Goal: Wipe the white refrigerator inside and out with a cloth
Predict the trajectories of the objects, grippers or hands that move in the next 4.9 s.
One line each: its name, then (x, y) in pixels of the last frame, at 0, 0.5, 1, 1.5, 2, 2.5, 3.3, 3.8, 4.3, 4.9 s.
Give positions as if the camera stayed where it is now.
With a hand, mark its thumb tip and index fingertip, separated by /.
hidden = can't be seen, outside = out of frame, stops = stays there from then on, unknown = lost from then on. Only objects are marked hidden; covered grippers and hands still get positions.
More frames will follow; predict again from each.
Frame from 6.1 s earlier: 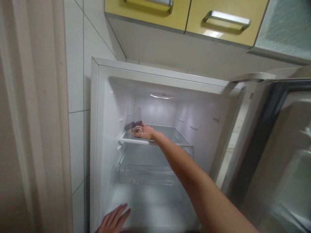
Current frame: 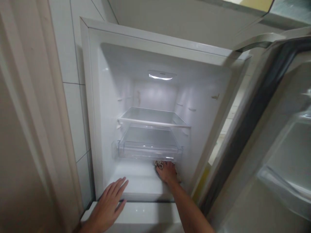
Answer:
brown patterned cloth: (161, 165) (145, 166) (128, 167) (162, 165) hidden hidden (165, 166) hidden hidden (155, 170)

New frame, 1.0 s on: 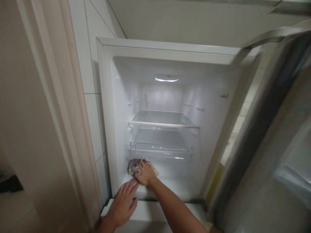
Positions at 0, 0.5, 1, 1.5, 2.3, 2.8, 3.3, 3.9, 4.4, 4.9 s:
brown patterned cloth: (139, 168) (172, 166) hidden hidden (175, 167) hidden hidden (165, 172) (159, 176) (151, 181)
right hand: (134, 175)/(136, 168) (167, 171)/(171, 165) unknown

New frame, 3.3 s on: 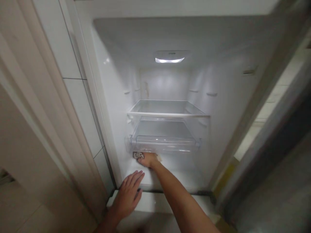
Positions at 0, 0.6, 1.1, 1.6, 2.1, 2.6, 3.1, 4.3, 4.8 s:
brown patterned cloth: hidden (170, 163) (163, 167) (156, 172) (147, 177) (188, 181) (151, 181) outside outside
left hand: (138, 188)/(145, 174) (140, 187)/(145, 175) (142, 188)/(145, 173) (141, 189)/(143, 172) (141, 193)/(140, 176) (140, 189)/(143, 175) (138, 191)/(140, 177) outside/(172, 204) outside/(179, 220)

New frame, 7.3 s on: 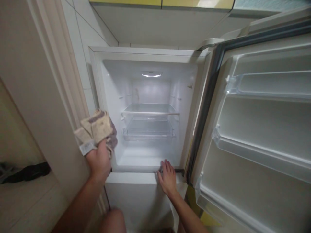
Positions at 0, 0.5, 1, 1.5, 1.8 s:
brown patterned cloth: hidden (104, 60) (103, 119) (116, 174) (145, 177)
right hand: (159, 172)/(161, 162) (158, 171)/(161, 160) (158, 171)/(160, 161) (161, 172)/(160, 161) (166, 179)/(164, 169)

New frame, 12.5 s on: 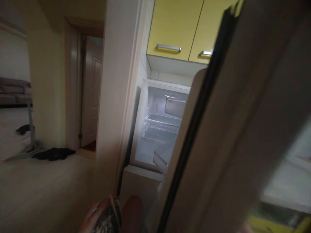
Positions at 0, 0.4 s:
brown patterned cloth: (107, 219) (112, 208)
left hand: (109, 197)/(110, 202) (114, 188)/(111, 188)

